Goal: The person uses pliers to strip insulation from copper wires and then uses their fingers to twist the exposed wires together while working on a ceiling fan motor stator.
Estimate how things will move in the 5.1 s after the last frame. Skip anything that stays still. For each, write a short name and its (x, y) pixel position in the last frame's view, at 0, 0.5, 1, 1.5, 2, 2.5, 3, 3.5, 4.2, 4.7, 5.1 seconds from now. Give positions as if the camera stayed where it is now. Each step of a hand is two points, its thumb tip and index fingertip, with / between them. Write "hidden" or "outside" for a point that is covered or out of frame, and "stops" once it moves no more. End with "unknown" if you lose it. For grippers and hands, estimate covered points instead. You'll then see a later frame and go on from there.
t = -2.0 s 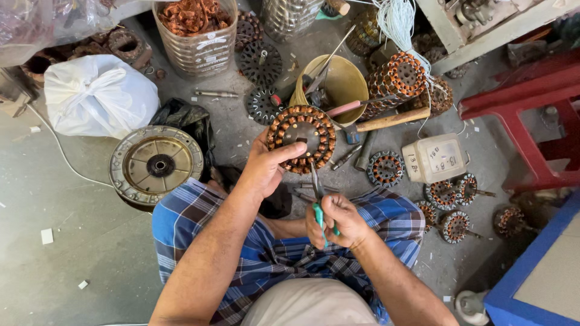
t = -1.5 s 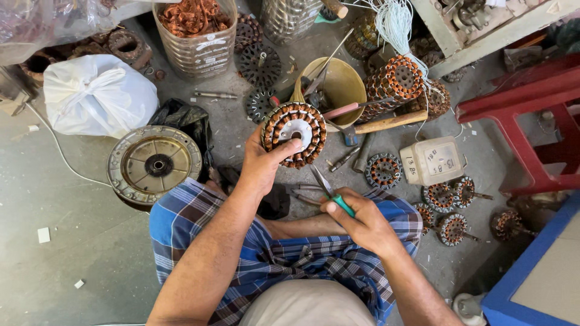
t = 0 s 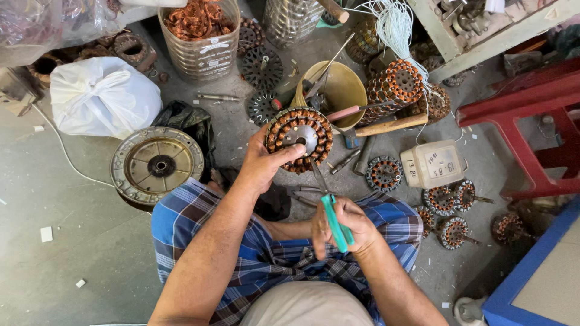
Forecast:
copper-wound fan stator: (299, 139) (295, 138) (296, 138) (305, 145) (309, 153) (311, 141) (295, 132) (297, 137) (306, 145) (299, 146) (297, 139)
green-handled needle-nose pliers: (328, 201) (344, 194) (342, 192) (331, 199) (329, 209) (328, 198) (331, 206) (339, 192) (329, 201) (322, 203) (322, 211)
left hand: (303, 151)/(296, 125) (298, 146)/(292, 121) (300, 147)/(292, 123) (306, 156)/(302, 129) (308, 163)/(310, 135) (283, 134)/(301, 127) (298, 140)/(289, 120) (300, 143)/(292, 121) (308, 153)/(304, 131) (302, 151)/(300, 131) (301, 145)/(293, 125)
right hand: (346, 209)/(332, 227) (338, 206)/(331, 209) (335, 200)/(332, 207) (333, 198)/(332, 222) (338, 210)/(338, 233) (341, 193)/(337, 223) (328, 219)/(319, 220) (332, 200)/(330, 194) (335, 201)/(338, 225) (332, 204)/(329, 228) (327, 225)/(314, 227)

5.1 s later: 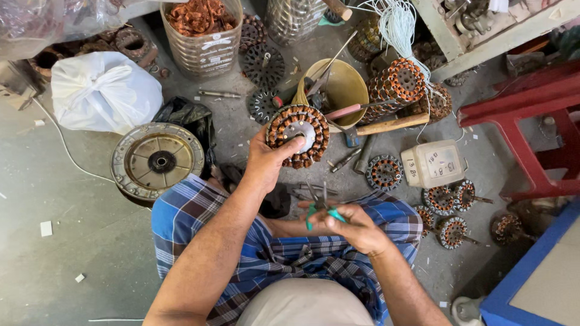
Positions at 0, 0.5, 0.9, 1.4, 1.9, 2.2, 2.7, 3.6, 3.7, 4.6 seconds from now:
copper-wound fan stator: (297, 136) (296, 134) (291, 131) (299, 137) (296, 136) (296, 137) (307, 153) (310, 155) (310, 154) (313, 160)
green-handled needle-nose pliers: (323, 208) (317, 192) (314, 187) (322, 196) (348, 191) (348, 189) (344, 204) (330, 208) (329, 208) (326, 220)
left hand: (301, 142)/(293, 122) (301, 139)/(292, 121) (295, 135)/(288, 121) (300, 144)/(294, 123) (297, 141)/(290, 121) (299, 143)/(292, 121) (312, 161)/(310, 136) (314, 160)/(312, 141) (314, 160)/(312, 141) (311, 165)/(314, 144)
right hand: (328, 222)/(314, 224) (315, 200)/(308, 202) (307, 195)/(300, 193) (334, 190)/(327, 216) (341, 201)/(336, 199) (343, 199)/(341, 197) (337, 210)/(341, 215) (331, 203)/(326, 227) (331, 206)/(323, 228) (333, 219)/(335, 239)

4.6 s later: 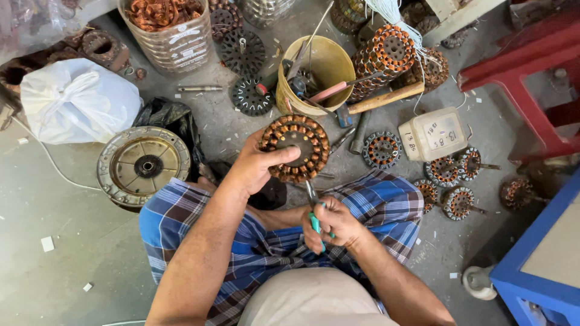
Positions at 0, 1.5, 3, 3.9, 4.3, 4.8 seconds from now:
copper-wound fan stator: (295, 148) (276, 125) (281, 128) (279, 130) (287, 135) (298, 144)
green-handled needle-nose pliers: (316, 208) (318, 182) (317, 185) (332, 181) (333, 180) (322, 205)
left hand: (293, 154)/(296, 131) (282, 131)/(269, 110) (288, 135)/(276, 112) (284, 135)/(273, 111) (292, 142)/(284, 117) (296, 148)/(297, 120)
right hand: (323, 207)/(327, 227) (313, 191)/(313, 193) (313, 195)/(310, 194) (325, 192)/(326, 189) (327, 188)/(337, 199) (334, 199)/(332, 229)

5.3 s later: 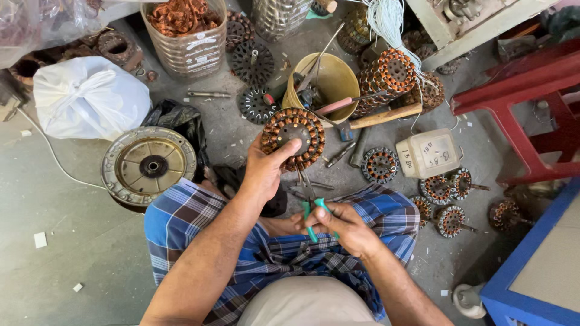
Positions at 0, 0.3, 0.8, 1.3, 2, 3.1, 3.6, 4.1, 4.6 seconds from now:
copper-wound fan stator: (293, 139) (295, 141) (290, 138) (295, 141) (306, 150) (295, 141) (295, 140) (298, 141) (299, 132)
green-handled needle-nose pliers: (314, 203) (320, 204) (329, 196) (326, 195) (325, 208) (315, 208) (319, 203) (319, 200) (314, 189)
left hand: (296, 143)/(289, 125) (300, 145)/(292, 127) (296, 141)/(285, 124) (300, 146)/(292, 127) (309, 156)/(306, 137) (297, 145)/(290, 127) (298, 146)/(291, 126) (299, 146)/(292, 127) (289, 139)/(292, 120)
right hand: (321, 209)/(307, 225) (329, 212)/(315, 223) (332, 205)/(324, 211) (328, 197)/(321, 209) (341, 204)/(336, 230) (331, 208)/(312, 224) (336, 200)/(319, 221) (325, 202)/(314, 215) (317, 193)/(315, 212)

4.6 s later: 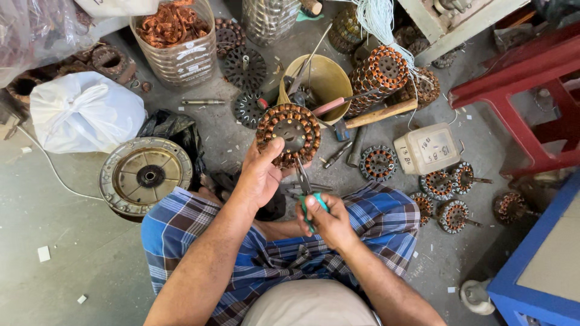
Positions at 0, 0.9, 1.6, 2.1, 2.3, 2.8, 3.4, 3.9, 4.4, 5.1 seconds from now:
copper-wound fan stator: (288, 136) (275, 139) (287, 146) (301, 159) (280, 147) (281, 143) (282, 143) (285, 146) (287, 146) (278, 134)
green-handled needle-nose pliers: (308, 192) (321, 192) (316, 198) (319, 225) (311, 206) (308, 211) (311, 211) (312, 205) (311, 201) (296, 192)
left hand: (278, 144)/(281, 124) (283, 146)/(270, 127) (293, 155)/(284, 133) (299, 168)/(299, 141) (284, 155)/(277, 130) (285, 149)/(276, 128) (286, 149)/(277, 129) (288, 151)/(279, 129) (292, 152)/(281, 129) (279, 143)/(271, 122)
right hand: (311, 196)/(311, 215) (317, 202)/(327, 209) (318, 201)/(319, 220) (330, 225)/(333, 244) (318, 212)/(310, 231) (318, 217)/(305, 232) (325, 211)/(308, 231) (322, 201)/(312, 224) (308, 206)/(314, 224) (291, 201)/(291, 217)

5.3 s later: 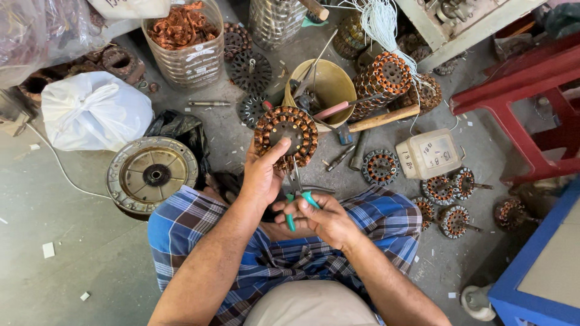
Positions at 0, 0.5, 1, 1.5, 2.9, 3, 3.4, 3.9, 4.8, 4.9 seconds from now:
copper-wound fan stator: (285, 138) (283, 139) (286, 141) (287, 142) (304, 146) (300, 145) (291, 145) (293, 146) (320, 173) (310, 165)
green-handled needle-nose pliers: (298, 192) (330, 201) (333, 194) (334, 194) (327, 204) (324, 203) (337, 205) (333, 198) (319, 219) (326, 221)
left hand: (286, 142)/(279, 126) (291, 148)/(279, 127) (295, 150)/(283, 127) (296, 151)/(283, 128) (276, 141)/(294, 133) (284, 150)/(292, 132) (296, 152)/(285, 129) (301, 153)/(289, 133) (320, 182)/(318, 152) (313, 171)/(308, 145)
right hand: (301, 200)/(287, 211) (325, 214)/(321, 208) (328, 206)/(327, 202) (330, 207)/(329, 204) (342, 199)/(340, 228) (340, 204)/(333, 228) (332, 217)/(326, 214) (329, 209)/(339, 214) (333, 218)/(334, 244) (341, 234)/(332, 246)

